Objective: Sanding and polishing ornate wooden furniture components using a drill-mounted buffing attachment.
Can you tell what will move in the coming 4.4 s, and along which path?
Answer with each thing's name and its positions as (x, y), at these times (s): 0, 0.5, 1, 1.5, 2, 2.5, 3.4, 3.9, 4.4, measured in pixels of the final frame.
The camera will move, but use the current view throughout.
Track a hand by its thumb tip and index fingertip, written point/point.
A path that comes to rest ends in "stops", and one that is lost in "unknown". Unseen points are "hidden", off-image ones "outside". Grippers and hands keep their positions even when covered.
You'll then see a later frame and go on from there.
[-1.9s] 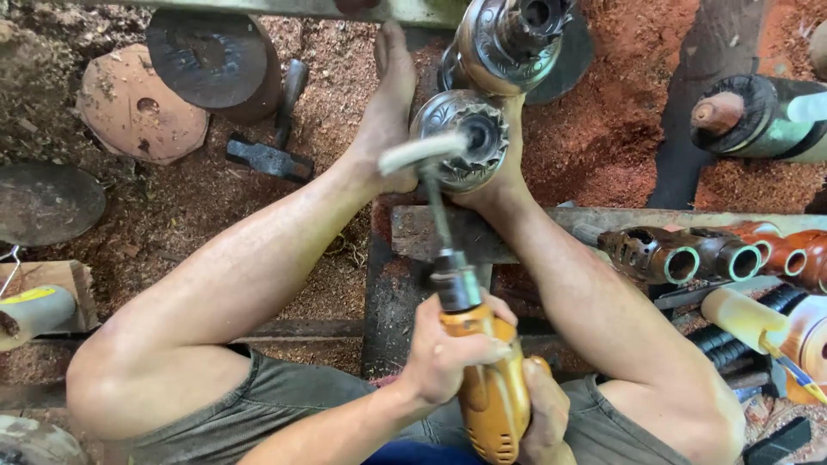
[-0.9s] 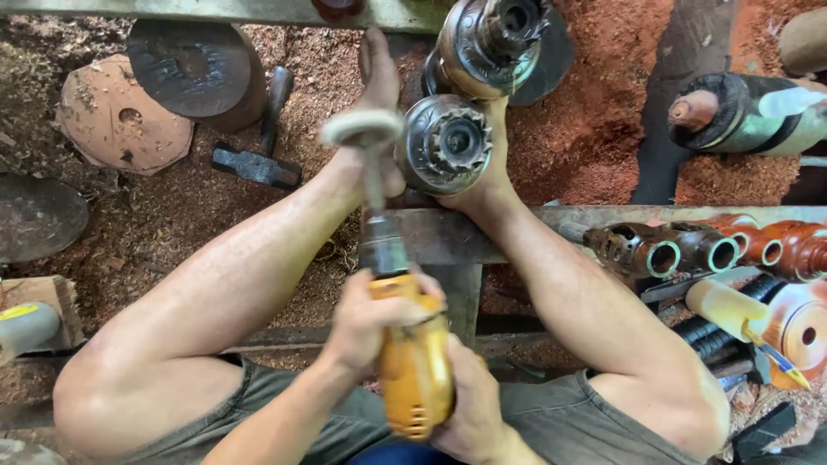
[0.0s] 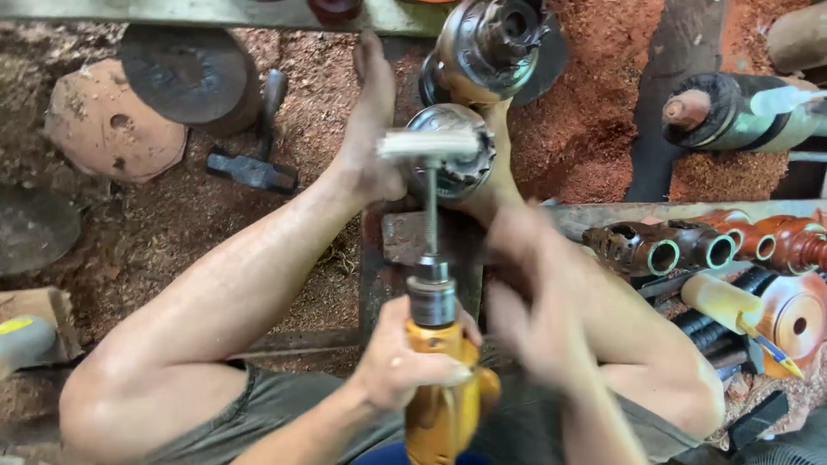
yellow power drill with buffing wheel: (434, 336) (481, 327) (440, 322) (456, 314) (432, 313) (356, 331) (481, 321) (477, 325) (447, 330)
left hand: (459, 376)/(465, 338) (508, 356)/(508, 331) (466, 354)/(473, 329) (482, 348)/(484, 320) (449, 349)/(458, 321) (376, 360)/(379, 310) (512, 353)/(511, 328) (508, 357)/(507, 330) (476, 360)/(484, 329)
right hand: (462, 177)/(506, 105) (510, 109)/(441, 128) (518, 89)/(464, 77) (472, 123)/(458, 97) (468, 132)/(461, 84) (436, 162)/(509, 110) (531, 366)/(485, 346) (533, 370)/(484, 352) (480, 391)/(493, 374)

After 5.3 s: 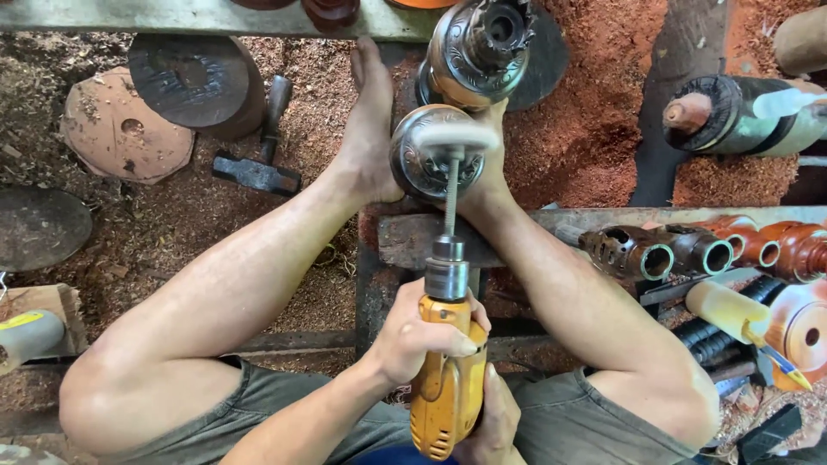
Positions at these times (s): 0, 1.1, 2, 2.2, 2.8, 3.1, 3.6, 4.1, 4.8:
yellow power drill with buffing wheel: (445, 311) (342, 342) (483, 328) (479, 331) (452, 335) (423, 355) (459, 320) (418, 315) (466, 331)
left hand: (462, 345)/(471, 316) (365, 367)/(371, 322) (504, 354)/(508, 331) (502, 359)/(505, 334) (475, 364)/(485, 336) (448, 379)/(460, 345) (476, 352)/(481, 328) (438, 342)/(452, 320) (486, 361)/(491, 336)
right hand: (457, 397)/(487, 363) (430, 165)/(452, 105) (547, 370)/(500, 353) (547, 373)/(498, 359) (502, 387)/(481, 380) (468, 404)/(473, 381) (518, 371)/(468, 349) (431, 400)/(480, 355) (525, 376)/(479, 358)

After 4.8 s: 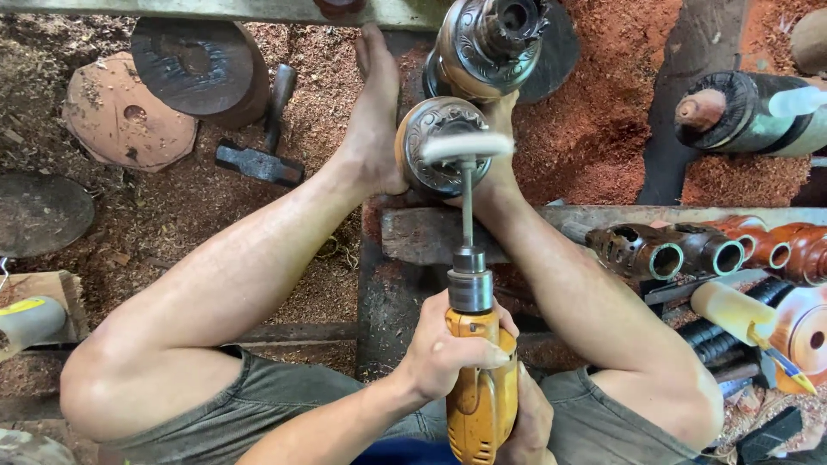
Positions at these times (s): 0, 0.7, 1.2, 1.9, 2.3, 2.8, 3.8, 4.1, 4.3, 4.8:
yellow power drill with buffing wheel: (472, 324) (385, 326) (376, 335) (480, 322) (456, 323) (428, 344) (440, 311) (420, 313) (346, 295) (379, 321)
left hand: (494, 354)/(499, 329) (406, 348)/(415, 313) (397, 363)/(406, 320) (505, 350)/(507, 332) (482, 356)/(486, 330) (456, 369)/(461, 334) (455, 344)/(466, 319) (430, 346)/(450, 313) (367, 327)/(383, 276) (394, 357)/(412, 311)
right hand: (530, 369)/(483, 351) (451, 394)/(466, 324) (452, 178)/(480, 107) (515, 97)/(430, 110) (511, 100)/(432, 110) (505, 97)/(456, 85) (500, 96)/(446, 87) (480, 121)/(471, 70) (510, 146)/(499, 106) (451, 184)/(461, 106)

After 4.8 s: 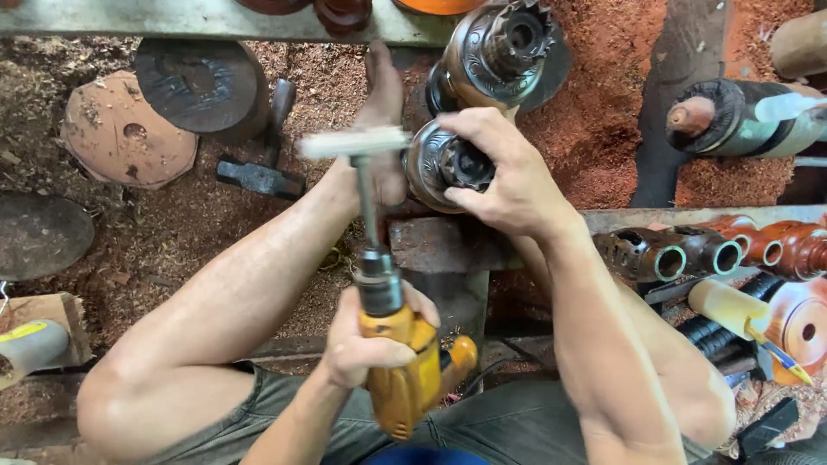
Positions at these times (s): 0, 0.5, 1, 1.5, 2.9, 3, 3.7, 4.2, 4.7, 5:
yellow power drill with buffing wheel: (385, 324) (493, 317) (461, 317) (443, 327) (442, 321) (443, 325) (359, 356) (342, 320) (333, 328) (343, 332)
carved dark wooden vase with serrated rim: (447, 164) (448, 155) (448, 155) (448, 155) (448, 155) (448, 155) (448, 155) (448, 155) (434, 145) (427, 147)
left hand: (401, 359)/(417, 314) (513, 349)/(517, 325) (487, 345)/(489, 319) (468, 358)/(475, 328) (460, 350)/(476, 319) (458, 359)/(474, 325) (382, 388)/(390, 332) (357, 349)/(365, 303) (354, 352)/(354, 306) (363, 358)/(365, 313)
right hand: (450, 187)/(458, 112) outside/(515, 408) (468, 398)/(520, 372) (449, 403)/(504, 369) (429, 407)/(492, 359) (429, 409)/(489, 363) (401, 408)/(418, 349) (423, 269)/(488, 200) (424, 170)/(486, 132) (457, 184)/(450, 107)

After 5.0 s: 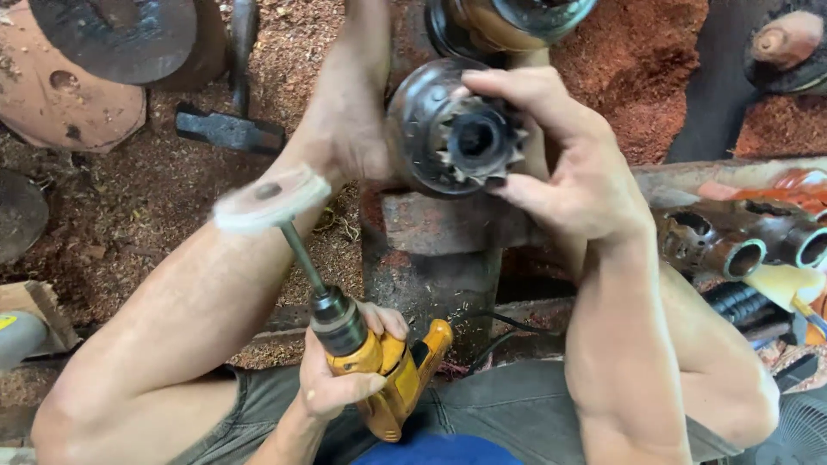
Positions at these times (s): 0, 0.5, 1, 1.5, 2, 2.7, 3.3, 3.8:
yellow power drill with buffing wheel: (354, 355) (353, 356) (356, 345) (436, 303) (435, 312) (292, 348) (337, 348) (387, 348)
carved dark wooden vase with serrated rim: (450, 129) (456, 124) (456, 124) (456, 124) (456, 124) (435, 107) (468, 139) (444, 123)
left hand: (379, 387)/(377, 328) (382, 389)/(379, 328) (384, 391)/(391, 328) (474, 374)/(497, 321) (475, 381)/(498, 328) (300, 399)/(321, 345) (337, 397)/(358, 355) outside/(357, 4)
right hand: (494, 187)/(485, 73) (473, 322)/(479, 279) (430, 446)/(439, 361) (431, 407)/(507, 369) (448, 415)/(510, 377) (419, 172)/(485, 49) (500, 184)/(505, 157) (498, 181)/(518, 156)

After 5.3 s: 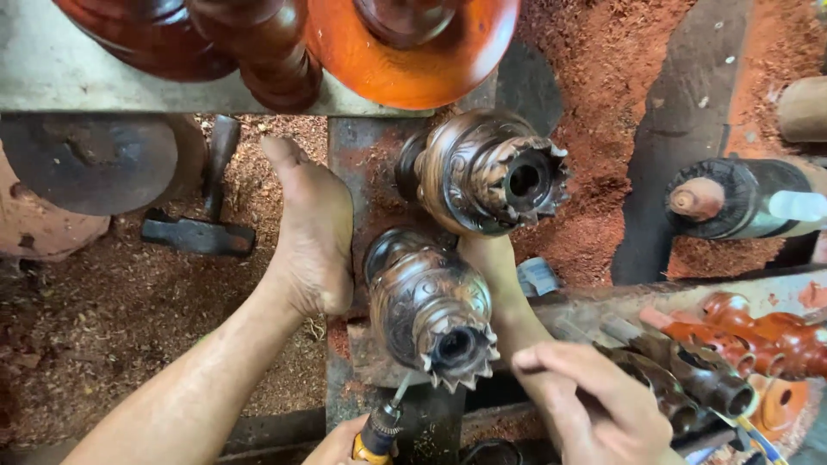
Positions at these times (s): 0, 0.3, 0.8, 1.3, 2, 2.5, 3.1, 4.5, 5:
yellow power drill with buffing wheel: (371, 452) (358, 410) (335, 427) outside outside outside outside outside outside
carved dark wooden vase with serrated rim: (429, 307) (429, 307) (393, 335) outside outside outside outside (440, 461) (528, 425)
left hand: (254, 127)/(404, 161) (296, 114)/(424, 155) (290, 374)/(344, 328) outside outside outside outside (406, 437)/(350, 398) outside/(351, 460)
right hand: (553, 376)/(550, 348) (454, 397)/(506, 290) (412, 350)/(475, 311) outside/(445, 417) outside/(352, 428) outside outside outside/(481, 422) (611, 452)/(572, 414)

